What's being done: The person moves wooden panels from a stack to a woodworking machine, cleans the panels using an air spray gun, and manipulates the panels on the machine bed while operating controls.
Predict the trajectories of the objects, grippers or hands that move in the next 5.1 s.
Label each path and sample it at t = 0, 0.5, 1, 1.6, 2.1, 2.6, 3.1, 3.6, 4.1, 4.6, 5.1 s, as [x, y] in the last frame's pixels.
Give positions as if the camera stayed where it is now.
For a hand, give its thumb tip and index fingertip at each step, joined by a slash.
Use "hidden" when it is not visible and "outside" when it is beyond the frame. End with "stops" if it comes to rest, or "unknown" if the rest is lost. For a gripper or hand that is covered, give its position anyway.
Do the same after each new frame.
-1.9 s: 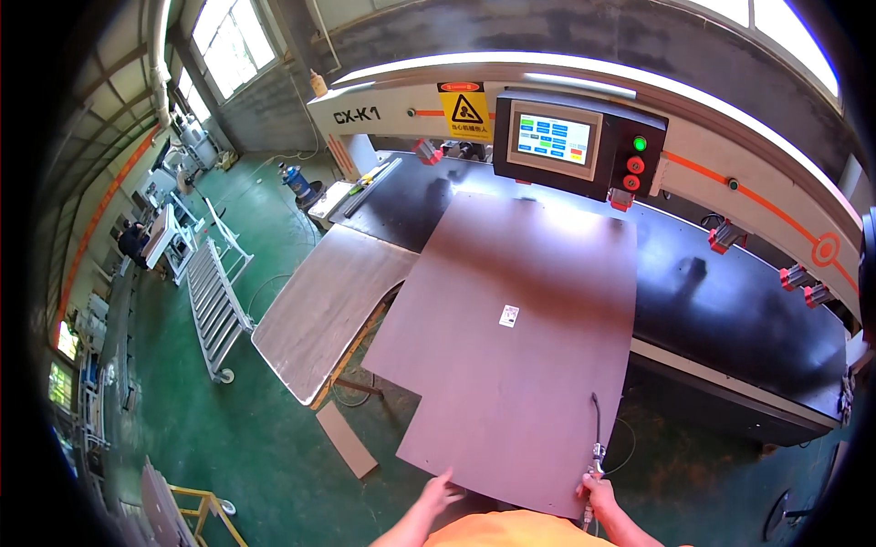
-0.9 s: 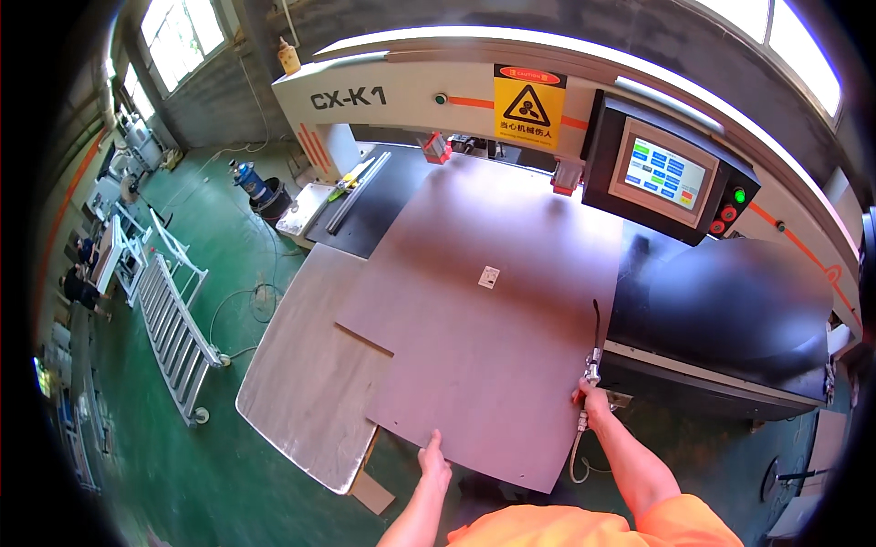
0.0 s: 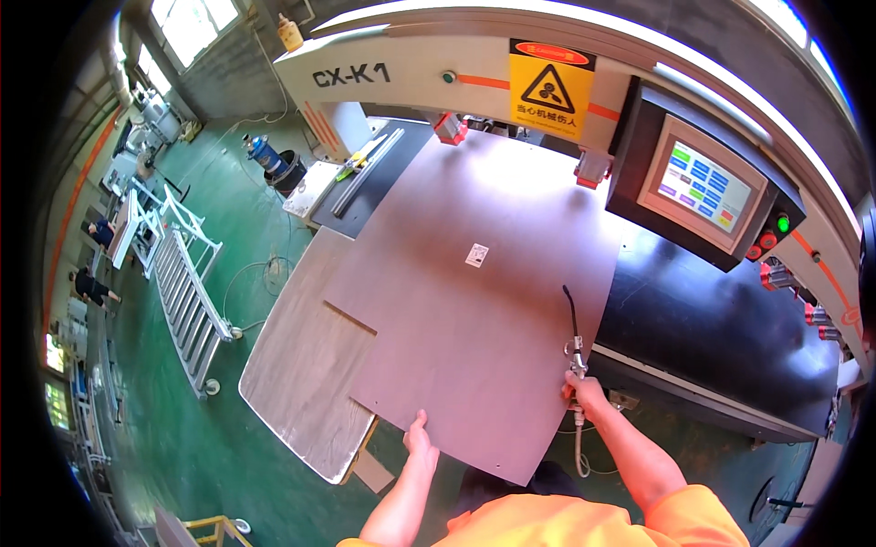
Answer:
air spray gun: [576, 356] [533, 204] [478, 141] [558, 241] [601, 338] [630, 428] [663, 354] hidden hidden hidden hidden
left hand: [423, 411]/[427, 411] [435, 410]/[435, 412] [449, 401]/[452, 415] [445, 400]/[452, 413] [447, 405]/[449, 414] [510, 461]/[506, 460] [524, 471]/[506, 456] [523, 462]/[505, 451] [543, 471]/[538, 478] [453, 507]/[454, 510] outside
right hand: [570, 374]/[567, 391] [543, 210]/[530, 235] [474, 119]/[463, 143] [562, 222]/[551, 252] [613, 412]/[608, 429] [644, 424]/[643, 444] [677, 351]/[676, 370] [630, 375]/[631, 376] [626, 362]/[633, 344] [535, 442]/[536, 423] [430, 458]/[434, 455]

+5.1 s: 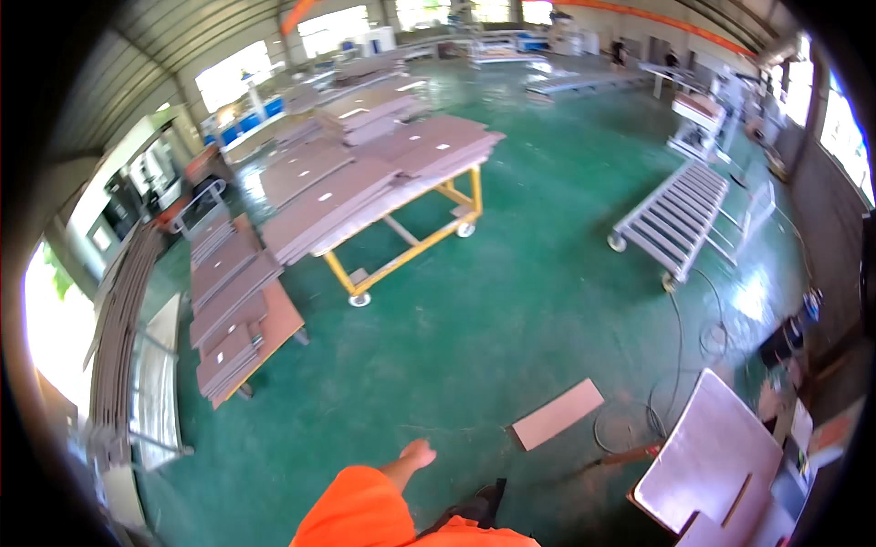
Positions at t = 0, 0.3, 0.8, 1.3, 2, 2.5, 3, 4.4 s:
left hand: [435, 453]/[428, 451] [456, 510]/[451, 509] [488, 529]/[485, 534] outside outside outside outside outside

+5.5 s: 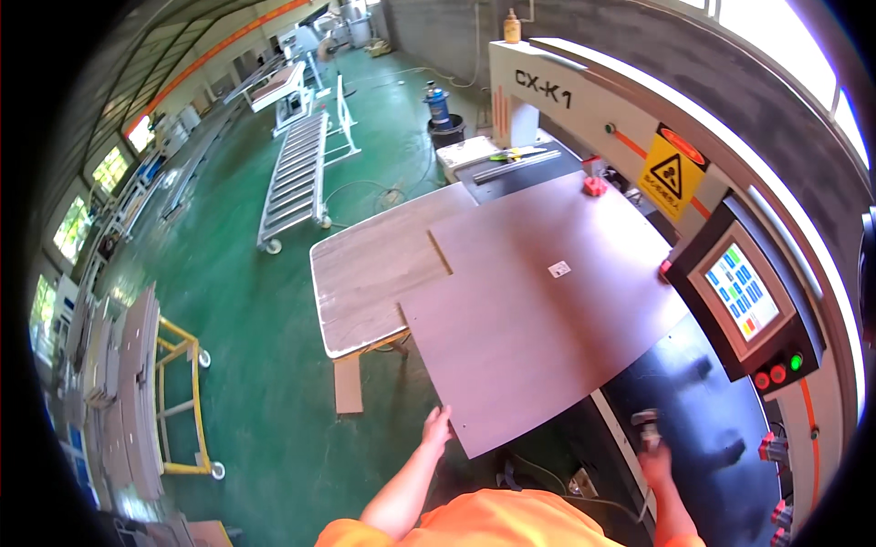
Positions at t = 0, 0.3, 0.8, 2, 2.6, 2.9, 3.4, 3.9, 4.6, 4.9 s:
notched wooden panel: [545, 290] [535, 289] [484, 329] [409, 397] [406, 518] outside outside hidden hidden hidden
air spray gun: [647, 428] [623, 438] hidden [699, 417] [699, 417] hidden hidden hidden hidden hidden
left hand: [450, 409]/[443, 409] [460, 411]/[443, 401] [422, 435]/[407, 428] [286, 397]/[287, 411] [241, 412]/[246, 410] [211, 535]/[200, 493] unknown
right hand: [646, 453]/[649, 447] [640, 455]/[641, 446] [571, 387]/[569, 375] [490, 513]/[491, 502] outside outside outside outside unknown

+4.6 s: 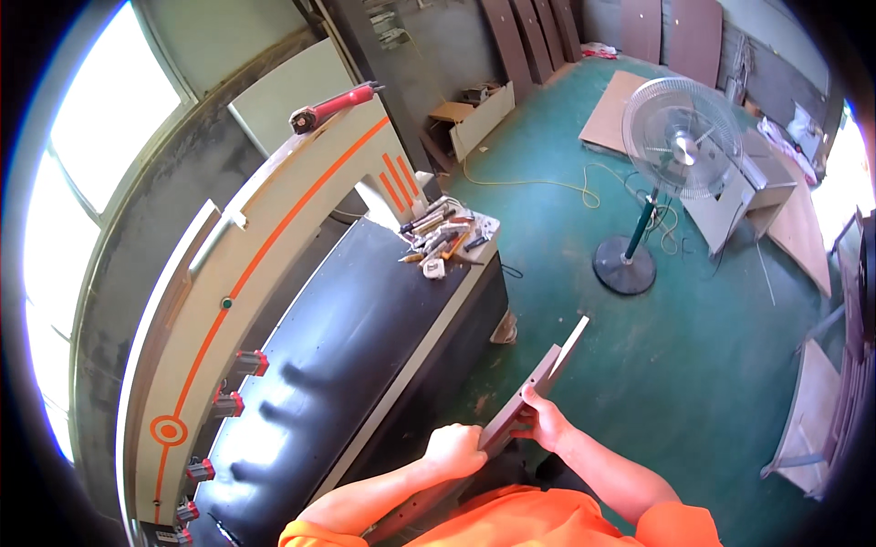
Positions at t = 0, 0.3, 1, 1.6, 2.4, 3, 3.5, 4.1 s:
notched wooden panel: [500, 431] [546, 347] [554, 196] [521, 119] [482, 85] [447, 84] [427, 95] [416, 102]
left hand: [486, 455]/[478, 449] [530, 380]/[523, 378] [573, 217]/[567, 218] [537, 128]/[532, 130] [485, 90]/[483, 93] [441, 84]/[440, 84] [417, 96]/[417, 96] [455, 129]/[447, 134]
right hand: [527, 389]/[515, 398] [532, 332]/[533, 341] [560, 199]/[561, 205] [526, 120]/[527, 126] [493, 80]/[493, 85] [457, 77]/[458, 81] [438, 89]/[439, 93] [420, 87]/[424, 94]

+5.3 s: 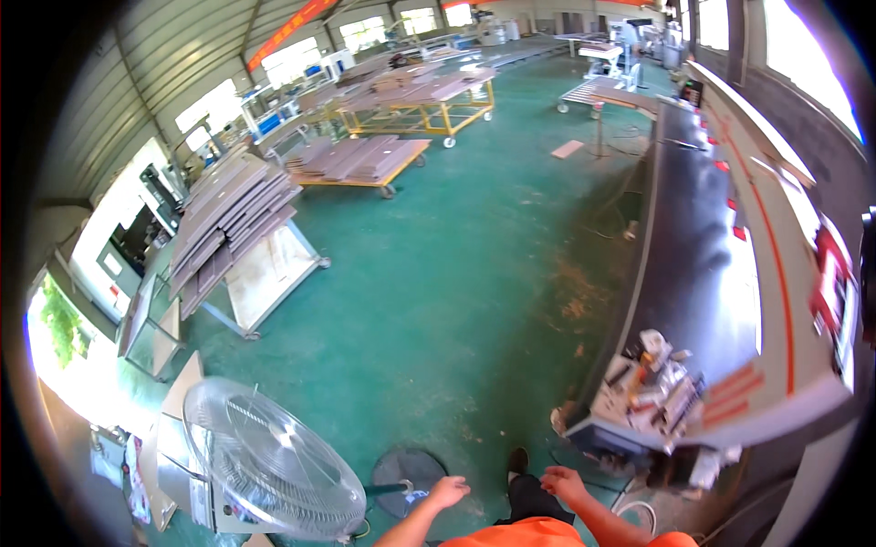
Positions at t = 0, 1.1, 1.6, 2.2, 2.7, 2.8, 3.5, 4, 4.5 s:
left hand: [469, 489]/[463, 479] [434, 210]/[431, 214] [460, 184]/[456, 190] [491, 122]/[490, 125] [486, 119]/[485, 121] [491, 102]/[489, 105] [484, 82]/[483, 84] [475, 76]/[472, 75] [478, 80]/[474, 81]
right hand: [548, 478]/[549, 472] [541, 246]/[540, 247] [547, 159]/[548, 161] [542, 125]/[541, 126] [539, 101]/[537, 102] [536, 101]/[535, 102] [505, 75]/[505, 76] [467, 67]/[466, 67] [444, 66]/[440, 64]

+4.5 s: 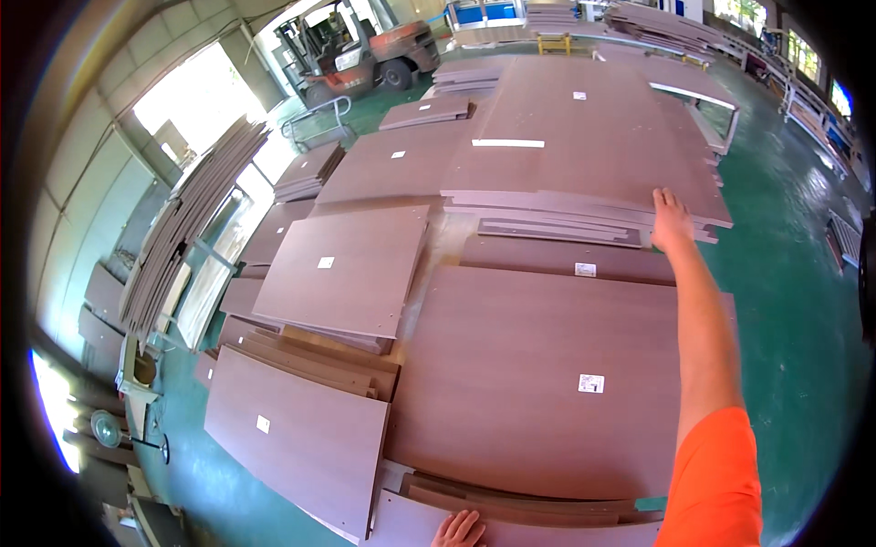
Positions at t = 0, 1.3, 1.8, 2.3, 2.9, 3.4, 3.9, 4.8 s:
notched wooden panel: [582, 123] [520, 391] [341, 490] outside outside hidden hidden hidden
left hand: [489, 544]/[488, 524] outside unknown
right hand: [666, 224]/[665, 187] [724, 408]/[714, 395] outside/[541, 527] unknown

